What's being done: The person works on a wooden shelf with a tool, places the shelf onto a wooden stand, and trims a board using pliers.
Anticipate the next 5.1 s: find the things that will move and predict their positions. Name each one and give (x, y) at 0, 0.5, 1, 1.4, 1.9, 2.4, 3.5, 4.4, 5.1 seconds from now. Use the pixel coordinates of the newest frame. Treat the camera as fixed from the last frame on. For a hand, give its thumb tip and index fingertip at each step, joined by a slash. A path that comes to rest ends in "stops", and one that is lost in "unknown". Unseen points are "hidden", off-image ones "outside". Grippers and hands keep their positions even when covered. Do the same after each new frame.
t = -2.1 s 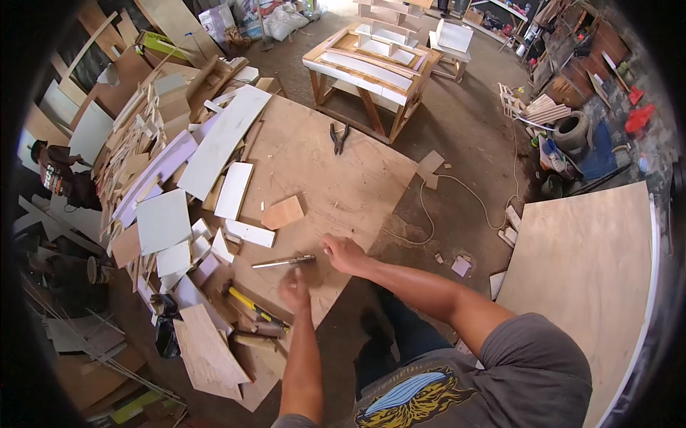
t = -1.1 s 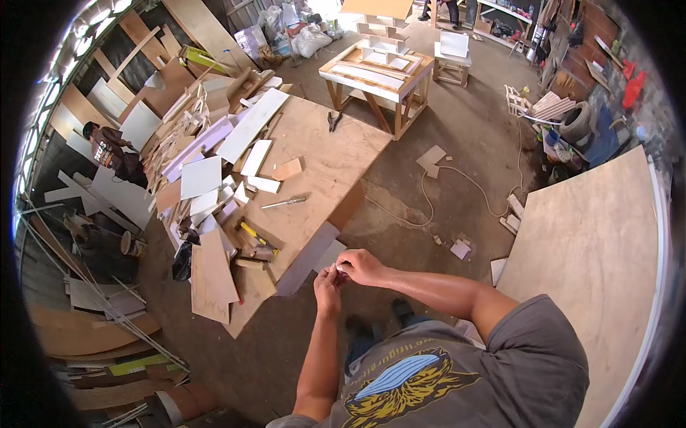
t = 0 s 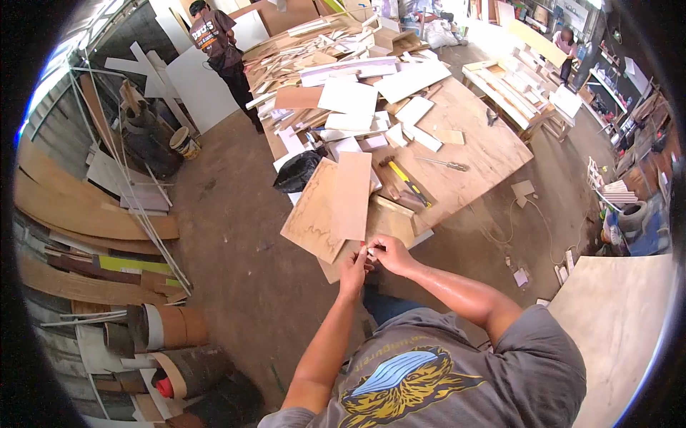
tiny white fitting: (371, 253) (328, 153) hidden hidden hidden hidden hidden hidden hidden
left hand: (364, 249)/(368, 255) (314, 171)/(306, 170) (314, 154)/(303, 136) (312, 155)/(302, 144) (305, 156)/(295, 138) (344, 161)/(344, 152) (461, 203)/(453, 201) (454, 177)/(447, 179) (450, 135)/(451, 142)
right hand: (371, 249)/(372, 248) (330, 151)/(330, 152) (320, 143)/(323, 144) (312, 143)/(316, 146) (310, 141)/(317, 144) (351, 169)/(374, 147) (483, 210)/(487, 196) (501, 164)/(496, 158) (472, 132)/(467, 122)

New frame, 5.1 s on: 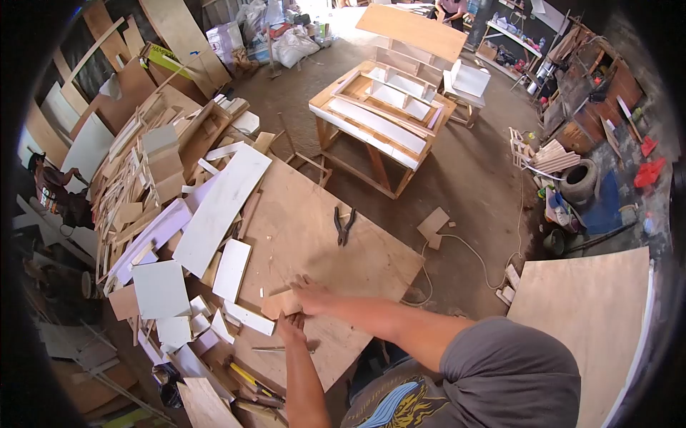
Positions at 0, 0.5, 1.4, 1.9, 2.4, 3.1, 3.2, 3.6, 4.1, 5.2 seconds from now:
black pliers: (343, 227) (343, 227) (341, 231) (327, 280) (320, 299) (311, 289) stops
white square board: (161, 289) (161, 289) (161, 289) (161, 289) (161, 289) (161, 289) (161, 289) (160, 289) (152, 292) (210, 313)
small brown plywood offcut: (281, 304) (283, 295) (308, 268) (288, 316) (281, 337) (277, 292) stops
left hand: (279, 311)/(287, 309) (280, 299)/(287, 301) (312, 262)/(302, 271) (294, 327)/(276, 321) (282, 353)/(272, 347) (247, 320)/(247, 318) (229, 310)/(232, 308) (178, 292)/(190, 288) (164, 291)/(170, 287) (226, 334)/(227, 327)
right hand: (305, 305)/(295, 284) (302, 284)/(295, 275) (352, 225)/(342, 212) (339, 287)/(338, 280) (297, 328)/(302, 315) (294, 294)/(294, 275) (302, 296)/(300, 276) (303, 296)/(301, 276) (303, 296)/(300, 276) (314, 303)/(316, 284)

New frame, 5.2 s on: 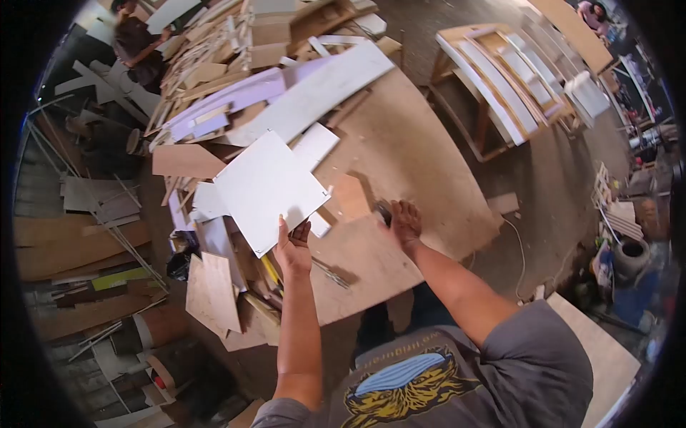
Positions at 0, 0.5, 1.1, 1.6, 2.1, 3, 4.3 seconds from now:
black pliers: (385, 214) (395, 226) (460, 224) (465, 230) (457, 238) (444, 254) (433, 251)
white square board: (270, 192) (344, 199) (410, 197) (410, 196) (406, 197) (405, 200) (399, 201)
left hand: (281, 220)/(284, 213) (359, 234)/(346, 227) (415, 226)/(403, 218) (414, 228)/(404, 223) (407, 228)/(403, 225) (408, 228)/(413, 227) (423, 235)/(425, 232)
right hand: (384, 223)/(395, 204) (404, 225)/(404, 220) (475, 239)/(474, 234) (481, 246)/(482, 227) (454, 250)/(459, 247) (449, 252)/(449, 263) (435, 253)/(433, 258)

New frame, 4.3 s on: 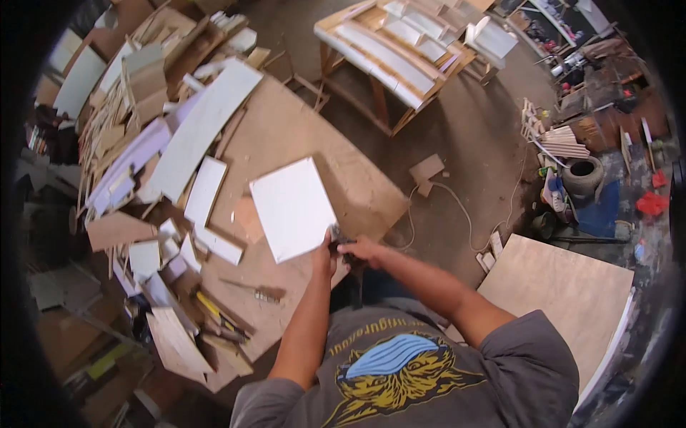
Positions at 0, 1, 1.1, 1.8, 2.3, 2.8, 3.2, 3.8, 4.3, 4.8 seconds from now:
black pliers: (342, 244) (342, 243) (337, 240) (322, 216) (311, 220) (329, 228) (321, 231) (319, 232) (317, 242) (318, 240)
white square board: (294, 208) (290, 203) (287, 204) (270, 227) (268, 245) (267, 240) (266, 241) (262, 238) stops
left hand: (328, 232)/(332, 227) (320, 226)/(321, 223) (320, 227)/(317, 226) (293, 255)/(296, 251) (288, 280)/(285, 271) (274, 279)/(274, 272) (269, 279)/(269, 273) (256, 276)/(258, 274) (284, 253)/(297, 245) (292, 235)/(295, 231)
right hand: (339, 248)/(340, 252) (336, 235)/(338, 249) (331, 234)/(334, 248) (319, 210)/(323, 222) (309, 216)/(311, 228) (326, 223)/(332, 234) (319, 226)/(326, 236) (312, 233)/(316, 239) (311, 244)/(314, 247) (310, 243)/(315, 246)

